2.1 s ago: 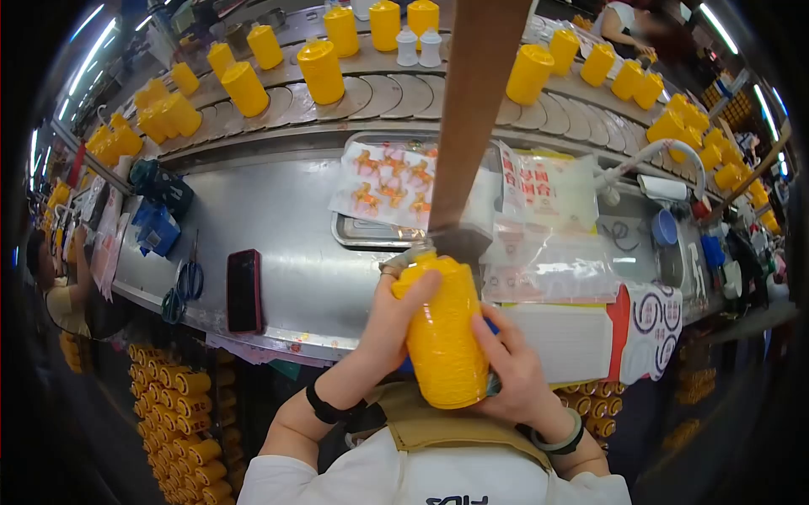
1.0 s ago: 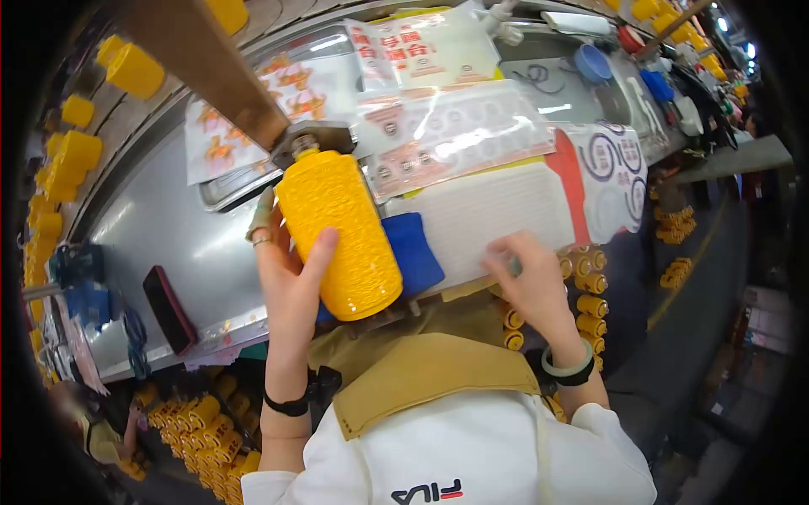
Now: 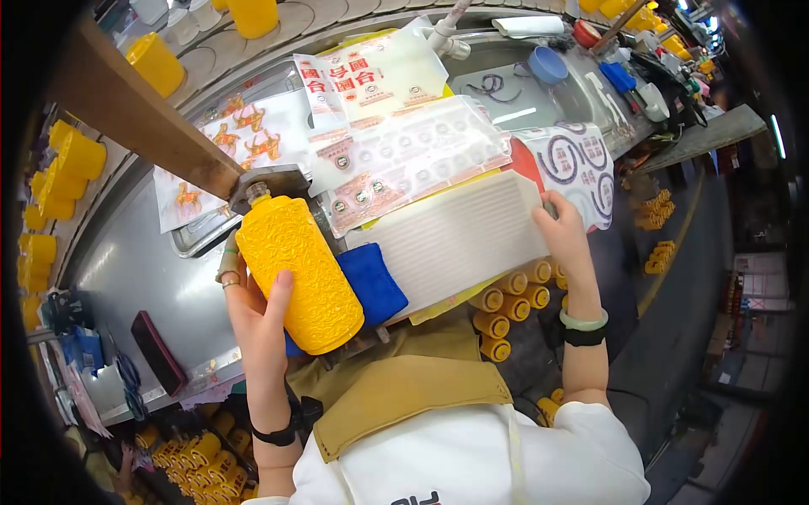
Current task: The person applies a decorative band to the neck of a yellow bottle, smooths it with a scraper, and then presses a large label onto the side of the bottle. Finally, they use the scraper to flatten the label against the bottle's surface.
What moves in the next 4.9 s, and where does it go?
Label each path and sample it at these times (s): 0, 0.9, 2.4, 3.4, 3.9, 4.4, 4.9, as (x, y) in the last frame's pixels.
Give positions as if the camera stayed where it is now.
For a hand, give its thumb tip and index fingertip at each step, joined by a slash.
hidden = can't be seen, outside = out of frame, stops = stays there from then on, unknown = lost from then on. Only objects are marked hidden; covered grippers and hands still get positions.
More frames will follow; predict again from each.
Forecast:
translucent white cover sheet: (453, 239) (465, 238) (464, 238) (492, 269) (580, 327) hidden hidden
small dark green scraper: (551, 208) (556, 208) (546, 193) (619, 245) (652, 324) (610, 251) (513, 139)
left hand: (280, 271)/(249, 234) (312, 276)/(251, 237) (309, 279)/(254, 241) (315, 277)/(262, 238) (302, 271)/(254, 235) (301, 271)/(254, 235) (316, 278)/(249, 227)
right hand: (535, 210)/(535, 209) (548, 204)/(551, 197) (533, 197)/(539, 190) (580, 236)/(575, 222) (636, 328)/(630, 311) (551, 246)/(550, 244) (491, 133)/(482, 118)

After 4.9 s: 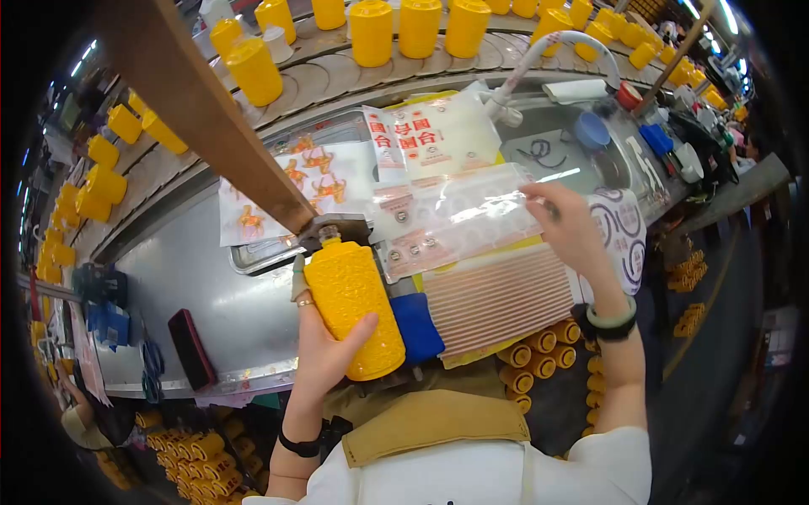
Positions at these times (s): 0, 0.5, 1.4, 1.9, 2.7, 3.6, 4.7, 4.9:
small dark green scraper: (552, 212) (528, 238) (469, 295) (448, 316) (437, 324) (465, 310) hidden hidden
left hand: (371, 316)/(316, 262) (372, 318)/(334, 276) (334, 269)/(322, 241) (316, 279)/(287, 248) (278, 318)/(260, 264) (245, 329)/(250, 302) (293, 331)/(258, 294) (293, 325)/(271, 290)
right hand: (535, 206)/(528, 192) (458, 153)/(438, 142) (441, 296)/(431, 276) (415, 313)/(408, 298) (410, 323)/(399, 305) (436, 300)/(425, 288) (618, 210)/(619, 206) (623, 195)/(625, 194)

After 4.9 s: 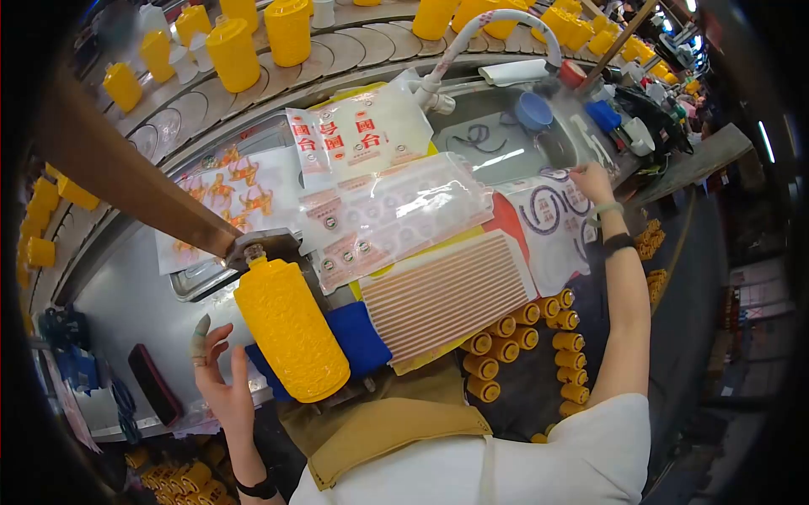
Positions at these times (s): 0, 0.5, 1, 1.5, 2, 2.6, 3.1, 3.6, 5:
purple patterned decal band: hidden (558, 176) (554, 173) (490, 154) (419, 200) (336, 242) (302, 228) (230, 238) (268, 255)
small dark green scraper: hidden hidden hidden hidden (453, 195) (368, 249) (331, 227) (252, 232) (304, 227)
left hand: (236, 352)/(208, 318) (233, 341)/(209, 311) (236, 337)/(211, 306) (236, 332)/(214, 297) (287, 320)/(223, 278) (278, 334)/(263, 297) (304, 334)/(224, 277) (306, 329)/(245, 283) (293, 316)/(225, 271)
right hand: (569, 174)/(572, 172) (558, 176)/(565, 174) (558, 165)/(561, 160) (494, 159)/(493, 154) (422, 165)/(407, 157) (334, 243)/(322, 185) (308, 241)/(285, 178) (239, 258)/(208, 189) (289, 248)/(260, 211)

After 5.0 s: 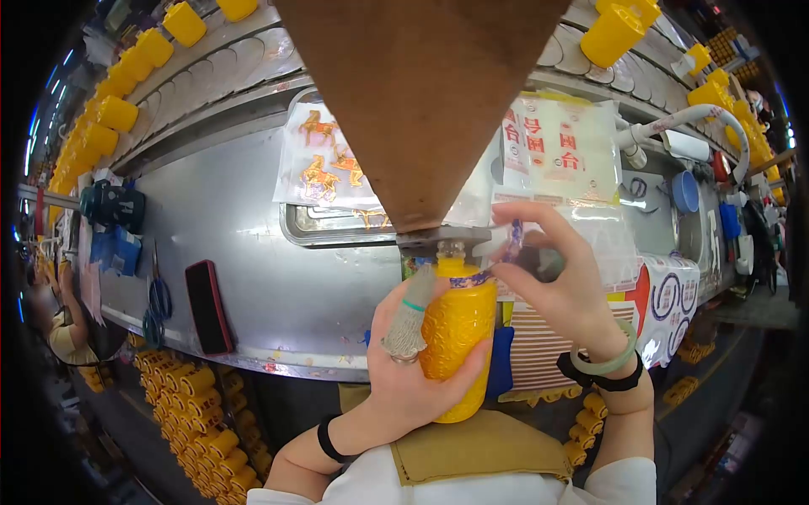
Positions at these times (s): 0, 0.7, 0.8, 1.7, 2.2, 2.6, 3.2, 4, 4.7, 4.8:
purple patterned decal band: (487, 273) (460, 283) (460, 283) (451, 283) (455, 285) (452, 285) (455, 284) (460, 285) (451, 286) (450, 285)
small dark green scraper: (546, 263) (527, 333) (534, 326) (544, 313) (536, 325) (525, 329) (537, 323) (529, 330) (544, 324) (547, 328)
left hand: (475, 343)/(428, 273) (476, 343)/(442, 285) (467, 346)/(432, 285) (447, 360)/(410, 282) (465, 350)/(434, 284) (473, 354)/(431, 283) (470, 359)/(424, 285) (481, 354)/(448, 285) (462, 357)/(418, 276) (458, 355)/(411, 274)
right hand: (508, 271)/(499, 216) (482, 314)/(481, 285) (486, 310)/(486, 284) (506, 295)/(501, 274) (490, 306)/(485, 284) (483, 308)/(480, 283) (489, 304)/(486, 279) (482, 313)/(476, 287) (492, 306)/(486, 284) (497, 309)/(490, 285)

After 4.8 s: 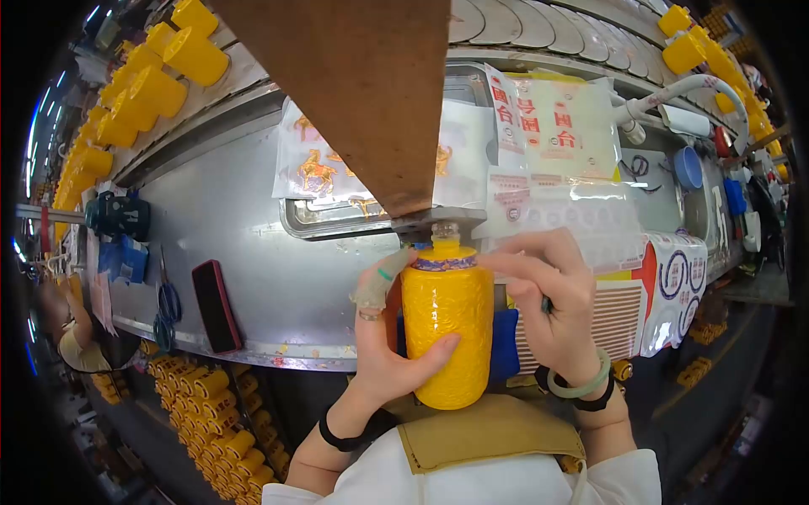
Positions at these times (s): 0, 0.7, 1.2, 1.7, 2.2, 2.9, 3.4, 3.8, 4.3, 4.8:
small dark green scraper: (546, 304) (524, 313) (524, 312) (522, 307) (523, 301) (524, 298) (529, 305) (520, 311) stops
left hand: (458, 338)/(407, 257) (453, 334)/(419, 271) (453, 334)/(419, 270) (453, 335)/(406, 259) (455, 334)/(416, 264) (444, 337)/(393, 253) (444, 339)/(409, 265) (444, 338)/(413, 269) (445, 337)/(427, 278) (447, 335)/(421, 268)
right hand: (493, 287)/(485, 263) (479, 297)/(468, 263) (491, 289)/(479, 258) (489, 290)/(485, 256) (493, 282)/(485, 256) (492, 283)/(487, 252) (497, 284)/(488, 255) (489, 292)/(478, 257) (477, 302)/(468, 263) (478, 297)/(473, 257)

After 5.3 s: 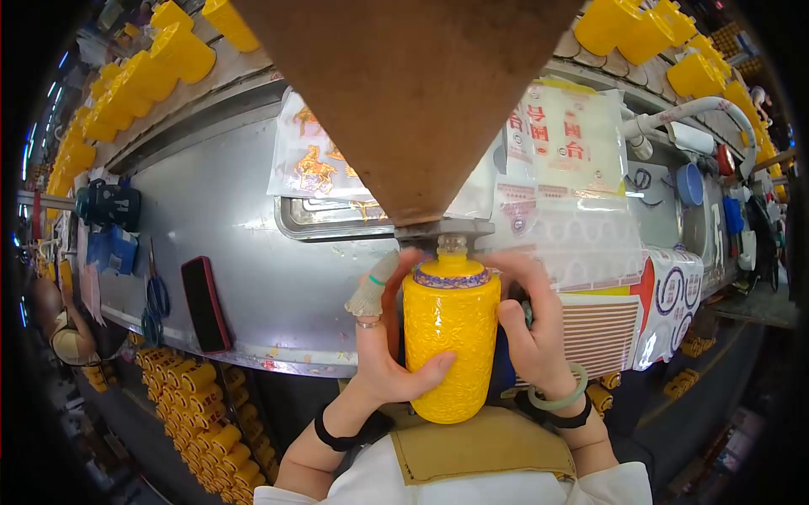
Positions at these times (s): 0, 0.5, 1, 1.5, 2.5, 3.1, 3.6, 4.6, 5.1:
small dark green scraper: (526, 314) (528, 315) (527, 313) (528, 311) (521, 331) (518, 333) (534, 313) (536, 393) (519, 337)
left hand: (454, 354)/(402, 258) (450, 355)/(400, 266) (446, 356)/(403, 270) (450, 355)/(407, 271) (445, 352)/(405, 276) (449, 352)/(429, 286) (402, 345)/(427, 270) (384, 281)/(412, 255) (449, 343)/(432, 283)
right hand: (495, 300)/(494, 257) (494, 303)/(491, 263) (494, 310)/(495, 265) (504, 305)/(494, 268) (485, 317)/(480, 278) (479, 320)/(475, 280) (515, 314)/(517, 264) (474, 415)/(502, 335) (470, 334)/(480, 278)

